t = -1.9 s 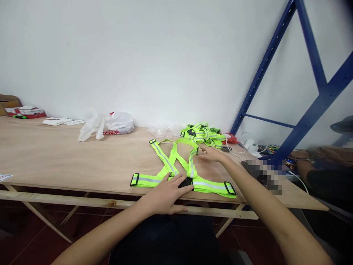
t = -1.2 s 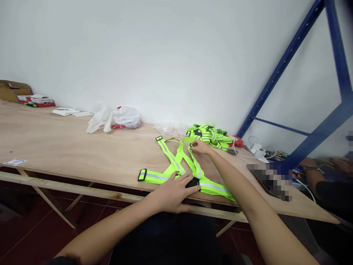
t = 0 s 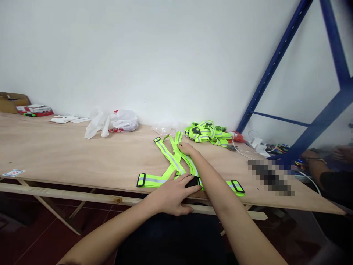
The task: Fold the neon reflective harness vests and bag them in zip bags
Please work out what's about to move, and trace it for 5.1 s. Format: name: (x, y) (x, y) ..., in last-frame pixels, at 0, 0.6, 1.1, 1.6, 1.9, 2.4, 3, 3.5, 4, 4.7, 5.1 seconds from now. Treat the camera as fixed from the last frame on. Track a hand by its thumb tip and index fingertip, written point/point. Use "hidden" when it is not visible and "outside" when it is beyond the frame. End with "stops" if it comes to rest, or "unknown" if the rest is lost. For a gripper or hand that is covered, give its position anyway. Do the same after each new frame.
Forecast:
neon reflective harness vest: (181, 166) (178, 170) (176, 168) (177, 167) (179, 168) (180, 168) (184, 169) (184, 165) (189, 159) (191, 167) (191, 166)
left hand: (193, 213)/(202, 188) (161, 140)/(161, 136) (162, 129)/(161, 126) (175, 125)/(174, 122) (174, 136)/(174, 135) (173, 140)/(171, 138) (153, 185)/(153, 178) (155, 164)/(154, 157) (212, 173)/(209, 165) (215, 195)/(212, 186) (208, 194)/(204, 187)
right hand: (176, 146)/(177, 145) (173, 147)/(178, 142) (172, 148)/(178, 143) (176, 148)/(177, 144) (182, 145)/(181, 142) (183, 142)/(181, 139) (197, 186)/(189, 180) (197, 183)/(189, 183) (196, 189)/(190, 185) (233, 189)/(229, 176) (232, 182)/(232, 174)

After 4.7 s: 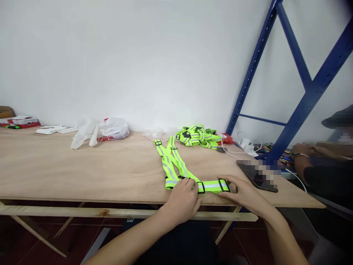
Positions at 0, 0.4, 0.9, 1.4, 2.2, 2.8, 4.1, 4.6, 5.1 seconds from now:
neon reflective harness vest: (179, 171) (179, 170) (175, 168) (169, 160) (178, 165) (175, 165) (173, 162) (172, 165) (173, 173)
left hand: (201, 198)/(199, 189) (194, 198)/(192, 191) (191, 206)/(189, 193) (189, 211)/(189, 194) (186, 176)/(182, 178) (194, 183)/(190, 185) (167, 185)/(168, 189) (167, 186)/(172, 185) (170, 207)/(171, 197)
right hand: (219, 190)/(215, 178) (217, 183)/(217, 176) (187, 167)/(192, 160) (155, 182)/(160, 172) (206, 161)/(207, 158) (186, 172)/(191, 163) (157, 163)/(155, 158) (182, 186)/(174, 177) (182, 204)/(174, 190)

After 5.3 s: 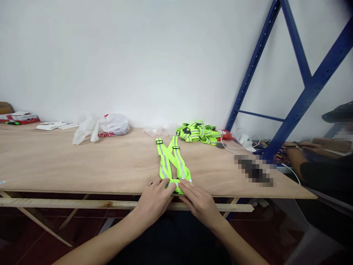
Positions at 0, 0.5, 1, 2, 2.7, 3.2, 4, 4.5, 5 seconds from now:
neon reflective harness vest: (173, 167) (172, 163) (174, 162) (176, 169) (175, 167) (175, 176) (175, 167) (174, 167) (176, 176)
left hand: (168, 195)/(172, 190) (170, 183)/(174, 180) (172, 166)/(169, 169) (173, 176)/(173, 176) (170, 170)/(169, 174) (171, 195)/(177, 181) (174, 159)/(171, 166) (177, 157)/(177, 159) (176, 165)/(177, 160)
right hand: (183, 195)/(175, 183) (184, 185)/(174, 176) (179, 166)/(177, 165) (185, 175)/(182, 172) (181, 175)/(177, 171) (181, 195)/(177, 179) (178, 165)/(179, 167) (175, 174)/(176, 157) (175, 198)/(172, 172)

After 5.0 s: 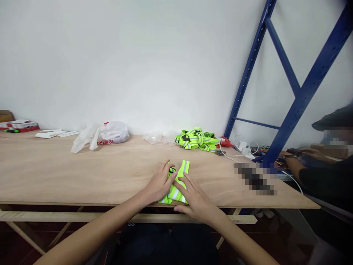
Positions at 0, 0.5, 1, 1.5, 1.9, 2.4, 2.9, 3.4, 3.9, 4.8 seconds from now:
neon reflective harness vest: (176, 185) (174, 192) (175, 187) (176, 176) (179, 177) (179, 178) (175, 176) (171, 168) (171, 165) (169, 165)
left hand: (175, 174)/(176, 169) (165, 212)/(172, 186) (168, 192)/(171, 190) (169, 164)/(170, 165) (178, 176)/(175, 169) (180, 181)/(175, 172) (178, 169)/(176, 168) (172, 151)/(169, 152) (172, 152)/(169, 149) (169, 154)/(168, 167)
right hand: (174, 209)/(171, 181) (178, 209)/(175, 190) (179, 200)/(177, 189) (176, 173)/(178, 175) (177, 170)/(180, 174) (178, 168)/(183, 171) (173, 185)/(169, 162) (168, 177)/(166, 158) (168, 174)/(170, 153) (169, 171)/(169, 155)

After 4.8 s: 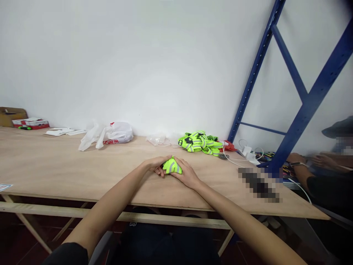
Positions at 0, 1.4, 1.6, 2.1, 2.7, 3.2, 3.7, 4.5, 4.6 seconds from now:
neon reflective harness vest: (172, 166) (172, 166) (172, 167) (172, 166) (184, 161) stops
clear plastic zip bag: hidden (157, 140) (157, 140) (158, 140) (162, 149) (158, 151) (154, 163) (160, 166) (160, 166)
left hand: (172, 155)/(171, 168) (154, 151)/(152, 145) (155, 149)/(155, 141) (156, 147)/(159, 138) (161, 156)/(164, 142) (152, 156)/(155, 156) (166, 169)/(167, 150) (168, 178)/(172, 155) (168, 177)/(172, 154)
right hand: (172, 172)/(173, 156) (172, 174)/(172, 159) (172, 174)/(172, 159) (172, 174)/(172, 159) (183, 168)/(184, 156) stops

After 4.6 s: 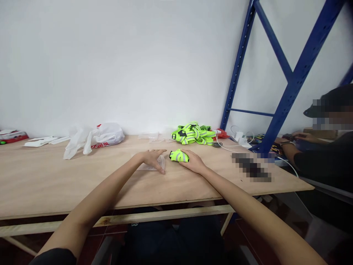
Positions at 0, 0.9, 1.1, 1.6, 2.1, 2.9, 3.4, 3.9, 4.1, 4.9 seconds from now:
neon reflective harness vest: (179, 156) (176, 160) (175, 161) (175, 162) (178, 165) (166, 162) (165, 161) (158, 161) (158, 161) (151, 161)
clear plastic zip bag: (154, 164) (156, 161) (156, 161) (160, 164) (162, 167) (159, 164) (160, 163) (159, 163) (159, 163) (155, 163)
left hand: (164, 173)/(166, 149) (172, 168)/(174, 149) (172, 169)/(174, 150) (177, 173)/(182, 155) (174, 177)/(177, 157) (170, 171)/(173, 153) (171, 173)/(172, 153) (173, 174)/(175, 154) (174, 173)/(176, 155) (175, 165)/(175, 161)
right hand: (180, 162)/(180, 149) (177, 167)/(176, 152) (176, 169)/(174, 155) (174, 171)/(177, 157) (183, 170)/(179, 160) (168, 163)/(169, 159) (170, 161)/(171, 164) (169, 166)/(167, 166) (172, 163)/(169, 165) (177, 160)/(173, 162)

